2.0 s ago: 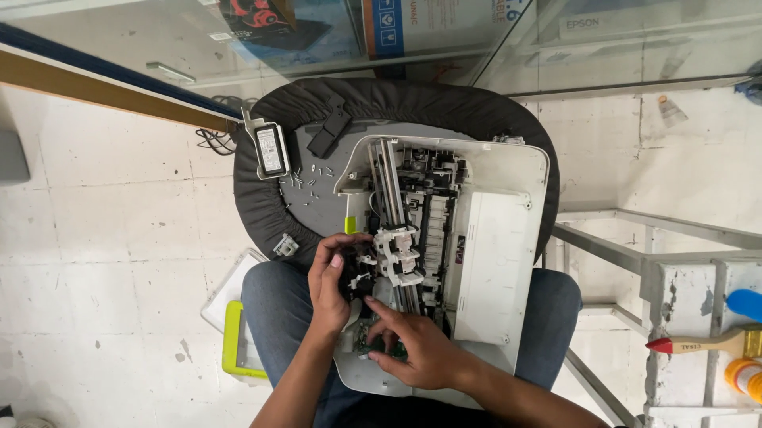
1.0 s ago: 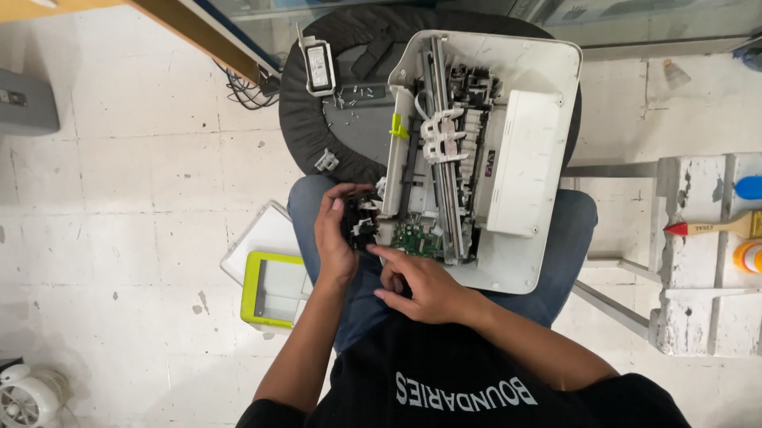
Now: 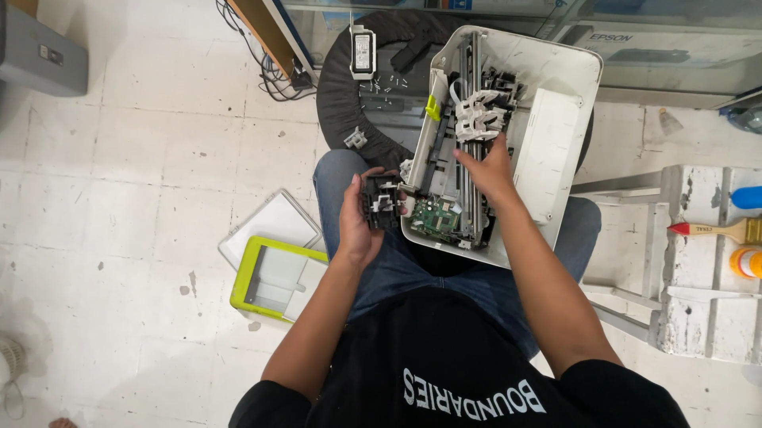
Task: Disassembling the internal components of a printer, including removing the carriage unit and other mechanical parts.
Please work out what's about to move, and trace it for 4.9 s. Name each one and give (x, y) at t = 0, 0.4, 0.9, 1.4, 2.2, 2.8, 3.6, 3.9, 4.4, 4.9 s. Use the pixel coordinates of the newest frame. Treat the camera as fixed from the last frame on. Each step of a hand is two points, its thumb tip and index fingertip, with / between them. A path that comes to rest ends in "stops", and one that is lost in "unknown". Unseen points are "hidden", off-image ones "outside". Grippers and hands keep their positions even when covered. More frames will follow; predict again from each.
small black blocky printer mechanism: (382, 202) (380, 200) (377, 195) (380, 197) (383, 195) (381, 186) (378, 178) (386, 175) (391, 165) (384, 164)
metal rail assembly with white carriage: (473, 137) (472, 138) (477, 137) (476, 138) (521, 125) (467, 120) (398, 138) (406, 128) (415, 125) (418, 133)
left hand: (355, 176)/(382, 170) (370, 192)/(376, 166) (387, 189)/(373, 168) (349, 174)/(386, 164) (372, 174)/(392, 176) (373, 173)/(377, 166) (372, 165)/(376, 151) (379, 163)/(386, 151) (384, 152)/(393, 143) (377, 152)/(384, 146)
right hand: (455, 153)/(501, 135) (459, 139)/(469, 134) (452, 142)/(472, 128) (431, 143)/(468, 129) (494, 146)/(503, 120) (438, 143)/(454, 120) (405, 173)/(418, 123) (414, 167)/(428, 120) (416, 159)/(440, 123) (600, 186)/(614, 180)

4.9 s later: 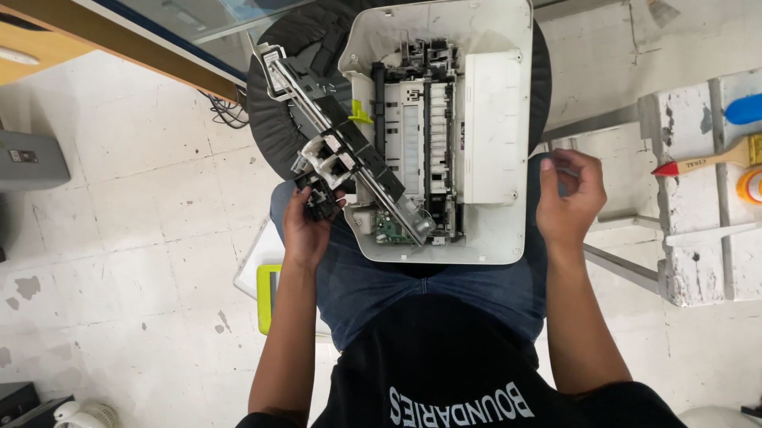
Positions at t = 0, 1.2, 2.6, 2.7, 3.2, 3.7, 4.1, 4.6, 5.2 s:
small black blocky printer mechanism: (319, 199) (316, 202) (273, 130) (268, 127) (271, 131) stops
flat black plastic cover: (329, 52) (329, 52) (329, 52) (329, 52) (329, 52) (325, 51) (325, 52) outside (411, 103)
left hand: (307, 190)/(314, 180) (306, 190)/(317, 186) (259, 117)/(250, 119) (259, 107)/(248, 107) (305, 89)/(264, 63) (328, 76)/(312, 63) (320, 68)/(316, 69) (254, 35)/(254, 32) (420, 148)/(413, 125)
right hand: (546, 161)/(560, 152) (508, 181)/(519, 176) (493, 173)/(516, 163) (493, 174)/(515, 165) (491, 174)/(511, 167) (490, 172)/(511, 167) (490, 171)/(512, 166) (487, 176)/(517, 167) (426, 155)/(433, 108)

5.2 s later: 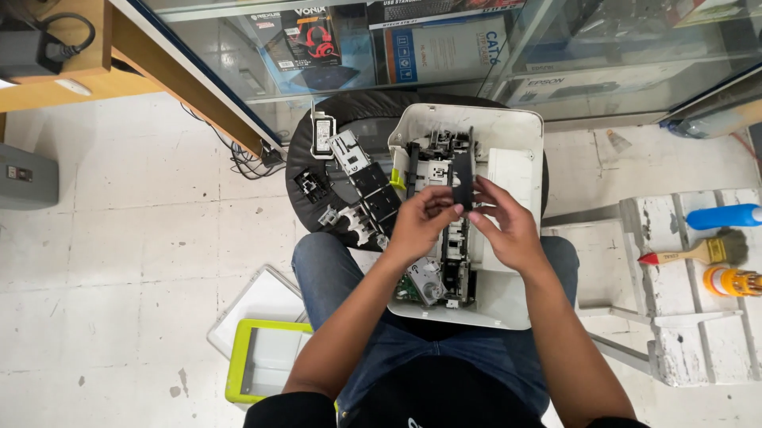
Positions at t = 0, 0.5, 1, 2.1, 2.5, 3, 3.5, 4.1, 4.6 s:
flat black plastic cover: (463, 172) (458, 141) (442, 148) (455, 140) (451, 143) (434, 152) stops
left hand: (464, 210)/(457, 191) (414, 201)/(405, 177) (339, 281)/(332, 271) stops
right hand: (469, 216)/(479, 179) (473, 164)/(470, 140) (465, 165)/(462, 149) (480, 148)/(471, 130) (471, 158)/(466, 140) (454, 164)/(450, 146) (454, 166)/(449, 147) (452, 165)/(448, 145) (449, 160)/(448, 147)

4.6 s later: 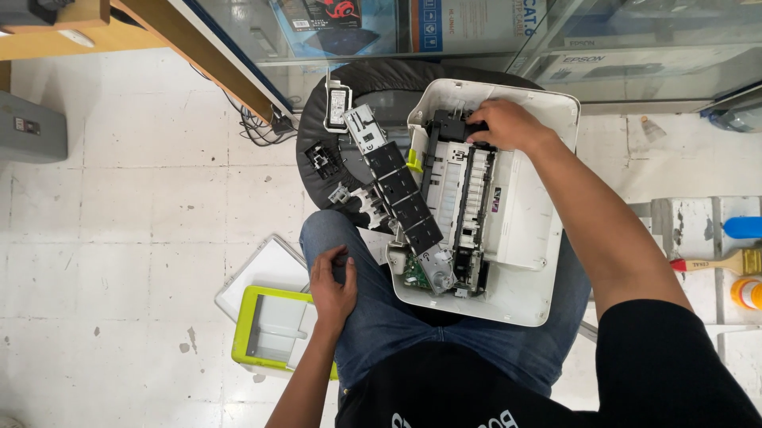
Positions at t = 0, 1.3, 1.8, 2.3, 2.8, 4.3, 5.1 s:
flat black plastic cover: (457, 126) (471, 126) (470, 126) (470, 126) (469, 126) (483, 130) (463, 131)
left hand: (347, 258)/(343, 248) (348, 260)/(343, 248) (348, 259)/(343, 248) (348, 259)/(342, 248) (348, 259)/(343, 248) (495, 167)/(484, 148) (341, 242)/(329, 225)
right hand: (471, 139)/(471, 124) (488, 142)/(486, 125) (488, 144)/(487, 128) (490, 145)/(487, 128) (489, 147)/(487, 129) (493, 146)/(496, 127) (480, 143)/(475, 120)

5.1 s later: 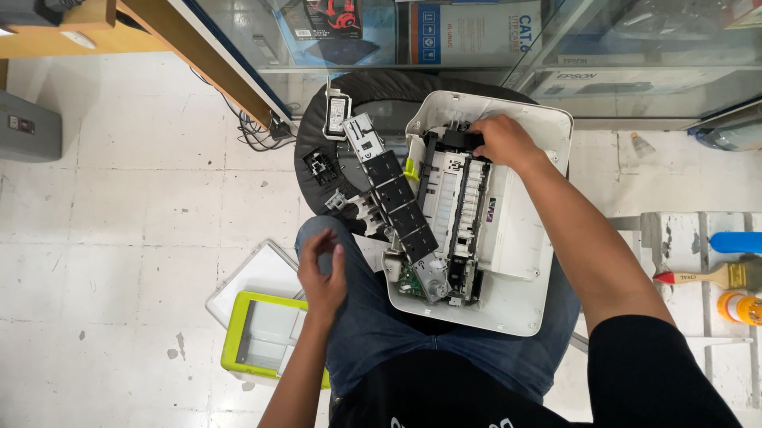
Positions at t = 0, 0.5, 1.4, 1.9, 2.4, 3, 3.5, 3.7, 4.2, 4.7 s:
flat black plastic cover: (460, 140) (459, 143) (472, 124) (480, 124) (481, 110) (472, 221) (449, 277) (482, 251) (484, 261) (466, 268)
left hand: (337, 246)/(327, 229) (343, 258)/(335, 242) (343, 257)/(333, 243) (342, 256)/(334, 243) (342, 256)/(333, 242) (450, 236)/(449, 216) (431, 266)/(448, 254) (437, 258)/(436, 233) (448, 299)/(455, 267) (443, 296)/(449, 268)
right hand: (476, 153)/(471, 131) (473, 158)/(467, 136) (488, 140)/(485, 118) (496, 142)/(491, 118) (481, 135)/(488, 103) (458, 236)/(467, 208) (457, 298)/(459, 269) (481, 272)/(493, 250) (477, 285)/(497, 261) (456, 292)/(477, 272)

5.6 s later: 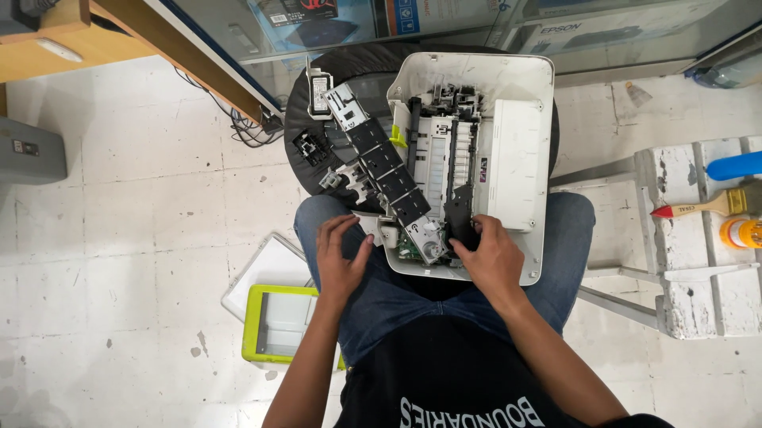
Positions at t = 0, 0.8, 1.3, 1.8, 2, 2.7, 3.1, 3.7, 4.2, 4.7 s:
metal rail assembly with white carriage: (388, 172) (388, 172) (388, 172) (388, 172) (388, 172) (384, 173) (377, 171) (403, 164) (425, 154) (458, 154)
flat black plastic cover: (461, 216) (278, 203) (342, 143) hidden hidden hidden hidden hidden hidden (364, 154)
left hand: (371, 236)/(357, 218) (271, 201)/(266, 197) (357, 146)/(350, 135) (340, 115)/(319, 95) (336, 118)/(324, 92) (341, 113)/(336, 116) (341, 118)/(331, 113) (386, 97)/(374, 85) (418, 72)/(403, 72) (442, 99)/(432, 80)
right hand: (454, 244)/(477, 221) (398, 275)/(401, 254) (404, 279)/(407, 269) (406, 279)/(408, 275) (416, 275)/(418, 271) (392, 243)/(425, 194) (401, 236)/(425, 192) (423, 227)/(436, 187) (412, 227)/(442, 186) (453, 196)/(480, 174)

